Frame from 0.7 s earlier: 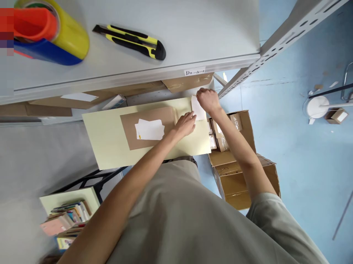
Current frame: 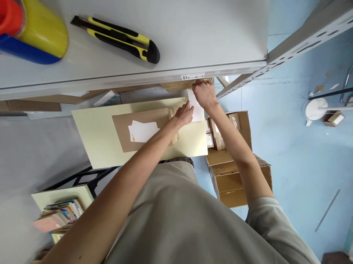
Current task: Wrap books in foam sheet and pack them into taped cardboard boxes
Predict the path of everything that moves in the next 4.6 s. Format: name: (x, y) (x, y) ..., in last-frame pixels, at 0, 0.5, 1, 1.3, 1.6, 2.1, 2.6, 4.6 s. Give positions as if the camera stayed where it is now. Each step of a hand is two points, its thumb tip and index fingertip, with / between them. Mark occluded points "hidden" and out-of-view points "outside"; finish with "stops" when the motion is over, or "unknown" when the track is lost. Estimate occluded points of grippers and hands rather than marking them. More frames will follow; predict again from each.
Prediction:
white label sheet with yellow mark: (196, 105) (196, 102) (196, 98) (207, 86) (208, 100) (166, 130) (115, 144) (57, 165)
left hand: (191, 117)/(193, 109) (193, 118)/(194, 107) (197, 123)/(196, 106) (196, 122)/(196, 106) (195, 117)/(196, 109) (146, 149)/(148, 149) (90, 169)/(97, 168) (32, 148)/(48, 149)
right hand: (196, 88)/(194, 89) (196, 85)/(194, 87) (200, 87)/(199, 87) (215, 84)/(212, 86) (218, 100)/(215, 102) (177, 123)/(183, 125) (119, 135)/(133, 136) (58, 178)/(56, 181)

